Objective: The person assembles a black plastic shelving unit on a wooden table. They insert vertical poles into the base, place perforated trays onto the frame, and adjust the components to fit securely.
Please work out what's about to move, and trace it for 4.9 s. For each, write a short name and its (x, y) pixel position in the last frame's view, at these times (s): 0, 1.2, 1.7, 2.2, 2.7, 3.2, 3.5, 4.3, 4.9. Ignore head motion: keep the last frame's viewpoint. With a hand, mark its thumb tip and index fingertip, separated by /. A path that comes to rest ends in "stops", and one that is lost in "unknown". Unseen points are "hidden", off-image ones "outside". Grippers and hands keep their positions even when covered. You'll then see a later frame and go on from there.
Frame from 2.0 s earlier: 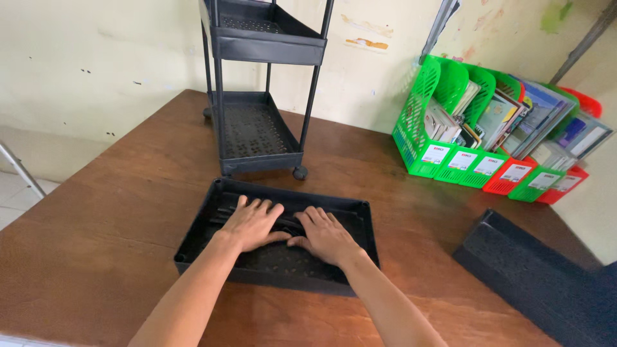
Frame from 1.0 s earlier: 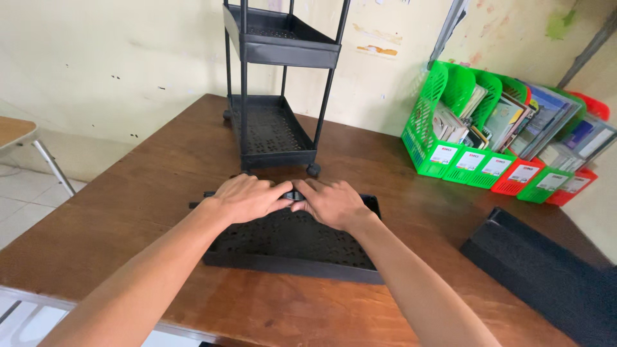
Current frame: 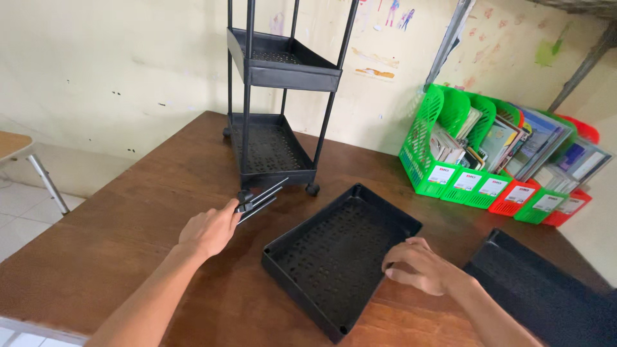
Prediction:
black perforated plastic tray: (341, 258) (344, 253) (344, 253) (344, 253) (344, 253) (344, 253) (344, 253) (344, 253) (334, 273)
bundle of black poles: (236, 210) (234, 223) (238, 243) (228, 242) (228, 233) (229, 235) (228, 236) (219, 229) (219, 229)
black wheeled shelving unit: (280, 79) (279, 72) (267, 82) (271, 86) stops
left hand: (237, 212)/(236, 203) (229, 221)/(223, 216) (243, 239)/(242, 223) (240, 236)/(243, 220) (247, 236)/(256, 224) (255, 244)/(257, 220) (260, 242)/(258, 221) (282, 268)/(283, 246) (293, 275)/(300, 253)
right hand: (389, 273)/(384, 269) (304, 165)/(321, 157) (291, 181)/(306, 172) (317, 236)/(321, 218) (331, 237)/(330, 231) (337, 248)/(336, 241) (333, 252)/(331, 245) (323, 259)/(323, 248) (388, 242)/(398, 214)

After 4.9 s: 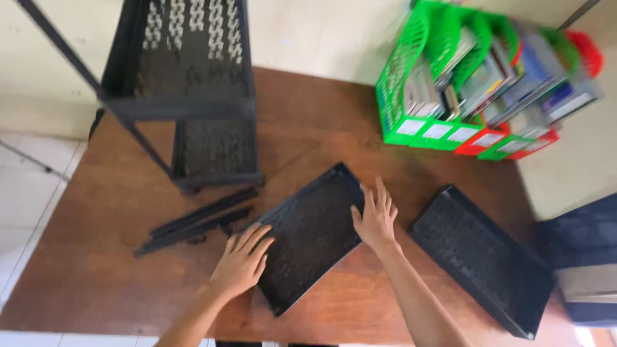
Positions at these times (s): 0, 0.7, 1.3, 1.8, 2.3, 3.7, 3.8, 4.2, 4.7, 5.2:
black perforated plastic tray: (307, 236) (301, 242) (341, 206) (295, 49) outside outside outside outside (345, 224) (286, 235)
bundle of black poles: (198, 222) (198, 222) (198, 222) (198, 222) (198, 222) (198, 222) (198, 222) (183, 224) (195, 218) (158, 249)
black wheeled shelving unit: (188, 82) (188, 82) (188, 82) (188, 82) (188, 82) (236, 42) (237, 51) (231, 33) stops
left hand: (266, 257)/(270, 236) (227, 266)/(220, 250) (182, 268)/(166, 231) outside outside outside outside (199, 234)/(155, 192) (207, 248)/(179, 214) (181, 231)/(190, 214)
right hand: (355, 208)/(364, 183) (371, 265)/(375, 243) (456, 263)/(469, 213) (498, 145)/(532, 55) outside outside outside outside (478, 220)/(474, 140) (379, 260)/(381, 229)

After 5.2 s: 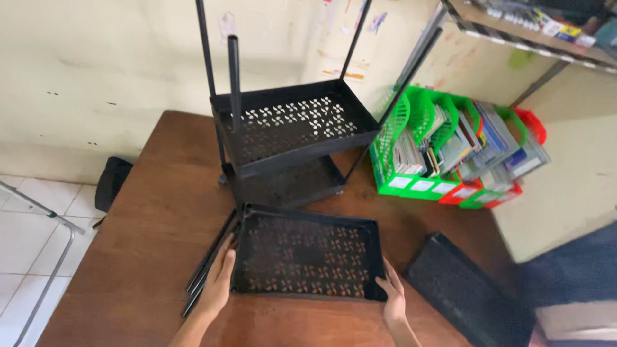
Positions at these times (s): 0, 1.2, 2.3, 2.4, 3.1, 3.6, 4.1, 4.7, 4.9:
black perforated plastic tray: (308, 254) (326, 247) stops
bundle of black poles: (210, 262) (215, 237) (170, 247) (170, 249) (152, 250) (177, 220) stops
black wheeled shelving unit: (289, 135) (289, 135) (289, 135) (289, 135) (289, 135) (289, 135) (309, 114) (311, 130) (311, 130)
left hand: (231, 249)/(232, 234) (221, 263)/(218, 241) (191, 275)/(175, 257) (190, 275)/(174, 257) (192, 273)/(173, 249) (264, 147)/(237, 124) (227, 129)/(216, 115) (225, 160)/(197, 139) (257, 215)/(241, 196)
right hand: (378, 276)/(379, 252) (238, 265)/(235, 259) (194, 268)/(188, 259) (193, 269)/(187, 260) (195, 261)/(194, 249) (407, 116)/(433, 109) (387, 139)/(404, 127) (397, 174)/(407, 165) (369, 233)/(381, 226)

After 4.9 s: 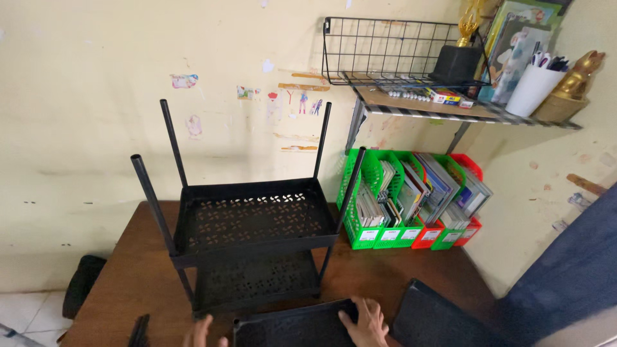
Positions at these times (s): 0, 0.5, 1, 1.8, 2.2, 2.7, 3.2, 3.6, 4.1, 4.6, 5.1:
black perforated plastic tray: (294, 330) outside outside (306, 255) (283, 163) (253, 104) (258, 107) (253, 109) (245, 109) (240, 114) (186, 113)
black wheeled shelving unit: (255, 227) (255, 227) (255, 227) (255, 227) (255, 227) (255, 227) (255, 227) (254, 217) (237, 211) (253, 224) (216, 227)
left hand: (222, 314)/(206, 297) outside outside (220, 304)/(214, 290) (170, 237)/(160, 219) (168, 163)/(142, 117) (174, 156)/(141, 108) (154, 140)/(106, 92) (297, 209)/(274, 156) (279, 182)/(274, 145) (243, 173)/(245, 142)
right hand: (341, 309)/(353, 299) outside outside (406, 298)/(418, 274) (392, 226)/(421, 202) (354, 143)/(379, 117) (361, 141)/(379, 115) (347, 168)/(376, 126) (286, 225)/(312, 177) (342, 156)/(338, 144) (250, 198)/(242, 185)

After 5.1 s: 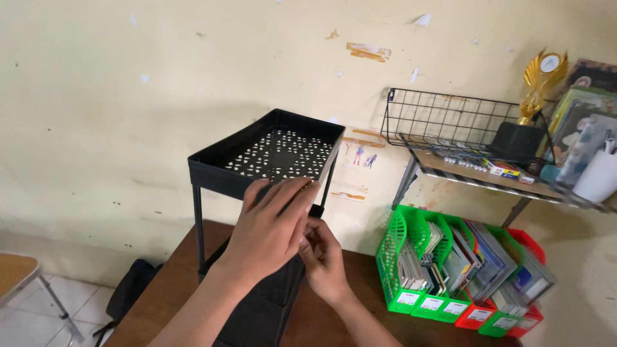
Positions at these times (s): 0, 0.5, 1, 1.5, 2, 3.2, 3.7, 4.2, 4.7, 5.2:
black perforated plastic tray: (273, 159) (274, 159) (275, 160) (276, 159) (278, 157) (279, 157) (279, 164) (296, 163) (293, 160) (309, 166)
black wheeled shelving unit: (262, 255) (263, 233) (266, 222) (267, 223) (251, 209) (248, 208) (261, 252) (290, 261) (297, 259) (316, 274)
left hand: (305, 212)/(311, 187) (289, 206)/(302, 192) (294, 214)/(302, 197) (300, 223)/(281, 191) (267, 190)/(273, 194) (259, 190)/(273, 199) (228, 180)/(228, 189) (223, 164)/(207, 148) (358, 218)/(361, 185) (306, 203)/(297, 185)
right hand: (301, 235)/(296, 223) (295, 229)/(278, 232) (290, 245)/(281, 229) (309, 217)/(277, 216) (289, 184)/(266, 195) (277, 189)/(249, 207) (301, 196)/(295, 199) (386, 185)/(394, 170) (378, 197)/(385, 182) (365, 220)/(380, 197)

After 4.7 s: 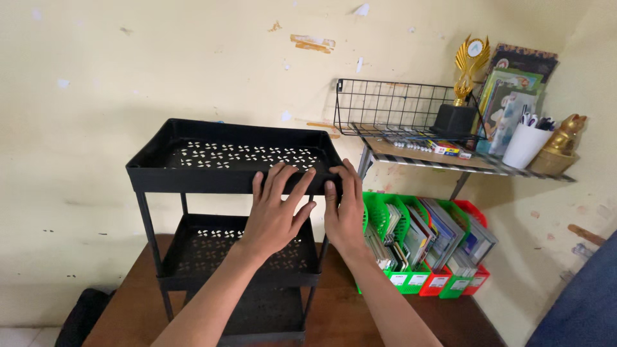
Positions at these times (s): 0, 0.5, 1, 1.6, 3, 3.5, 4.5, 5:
black perforated plastic tray: (241, 157) (258, 160) (233, 156) (234, 159) (246, 159) (241, 155) (253, 156) (274, 157)
black wheeled shelving unit: (241, 251) (256, 256) (227, 250) (228, 249) (242, 244) (238, 247) (249, 247) (267, 251)
left hand: (313, 206)/(312, 174) (259, 199)/(249, 181) (233, 184)/(236, 174) (270, 216)/(257, 182) (186, 181)/(188, 182) (134, 157)/(143, 150) (222, 193)/(220, 174) (266, 201)/(253, 176)
right hand: (330, 184)/(335, 168) (319, 207)/(331, 183) (280, 204)/(283, 177) (268, 187)/(243, 189) (303, 192)/(306, 187) (339, 182)/(347, 164) (313, 193)/(312, 174) (269, 225)/(265, 185)

